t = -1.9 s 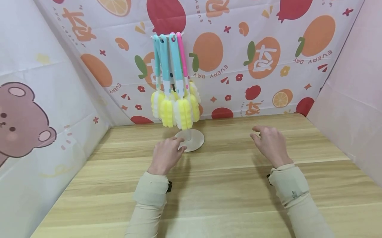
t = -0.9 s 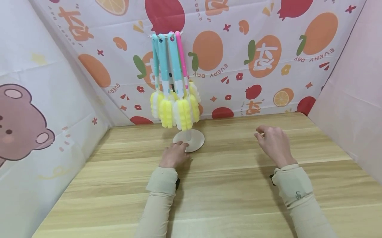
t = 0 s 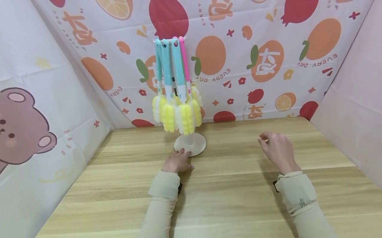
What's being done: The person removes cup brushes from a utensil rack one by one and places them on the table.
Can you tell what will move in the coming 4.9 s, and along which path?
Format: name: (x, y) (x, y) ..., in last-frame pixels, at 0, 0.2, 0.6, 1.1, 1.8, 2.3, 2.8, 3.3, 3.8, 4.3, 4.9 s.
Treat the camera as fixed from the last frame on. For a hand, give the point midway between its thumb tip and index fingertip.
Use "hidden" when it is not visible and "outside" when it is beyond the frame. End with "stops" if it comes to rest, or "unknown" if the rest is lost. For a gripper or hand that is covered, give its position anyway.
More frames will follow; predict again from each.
right hand: (251, 139) (250, 139) (257, 134) (241, 135) (211, 128) (198, 117) (188, 105) (181, 98) (177, 93) (171, 93) (170, 95)

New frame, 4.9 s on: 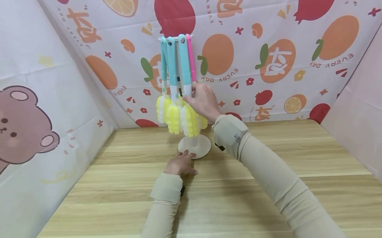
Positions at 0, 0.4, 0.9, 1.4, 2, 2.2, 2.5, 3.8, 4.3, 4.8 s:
blue-handled sponge cup brush: (187, 91) (189, 88) (195, 94) (201, 104) (209, 106) (211, 109) (215, 112) (219, 124) (219, 129) (218, 135)
right hand: (175, 95) (176, 93) (182, 99) (189, 108) (196, 111) (199, 114) (203, 118) (206, 128) (206, 133) (205, 138)

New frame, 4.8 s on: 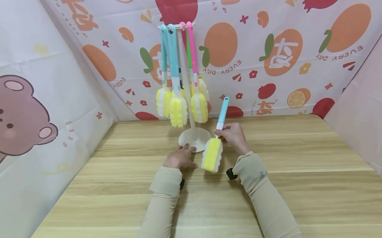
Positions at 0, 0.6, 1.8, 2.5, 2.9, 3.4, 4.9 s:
blue-handled sponge cup brush: (219, 129) (216, 137) (214, 147) stops
right hand: (206, 132) (204, 140) (202, 149) (202, 150) (203, 150) (209, 142) (203, 104)

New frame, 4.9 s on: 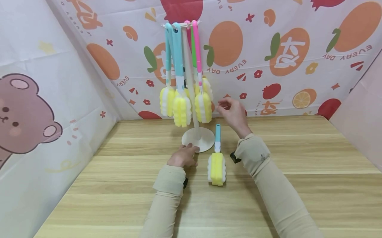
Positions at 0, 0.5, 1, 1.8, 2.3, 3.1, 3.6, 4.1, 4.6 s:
right hand: (207, 104) (203, 96) (197, 93) (191, 84) (189, 86) (190, 85) (191, 86) (193, 85) (195, 88)

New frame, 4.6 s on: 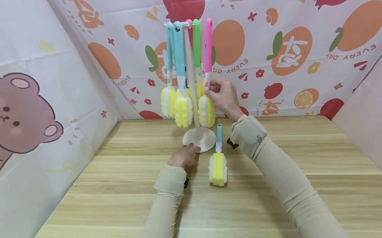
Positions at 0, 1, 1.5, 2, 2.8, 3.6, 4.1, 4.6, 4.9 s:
pink-handled sponge cup brush: (208, 77) (216, 84) (220, 89) (221, 95) (225, 104) (230, 111) (230, 117) (231, 123) (231, 128)
right hand: (197, 87) (205, 94) (208, 98) (210, 104) (214, 111) (219, 118) (221, 124) (223, 129) (222, 134)

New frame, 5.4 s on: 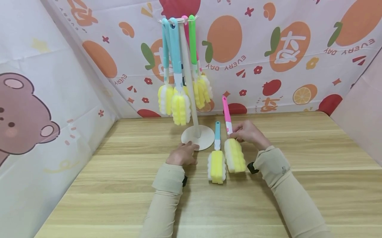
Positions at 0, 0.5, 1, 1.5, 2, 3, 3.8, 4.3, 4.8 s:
pink-handled sponge cup brush: (230, 130) (229, 133) (229, 136) (229, 140) (228, 143) stops
right hand: (221, 136) (220, 138) (220, 141) (220, 145) (219, 147) (219, 147) (221, 128) (217, 124) (210, 119)

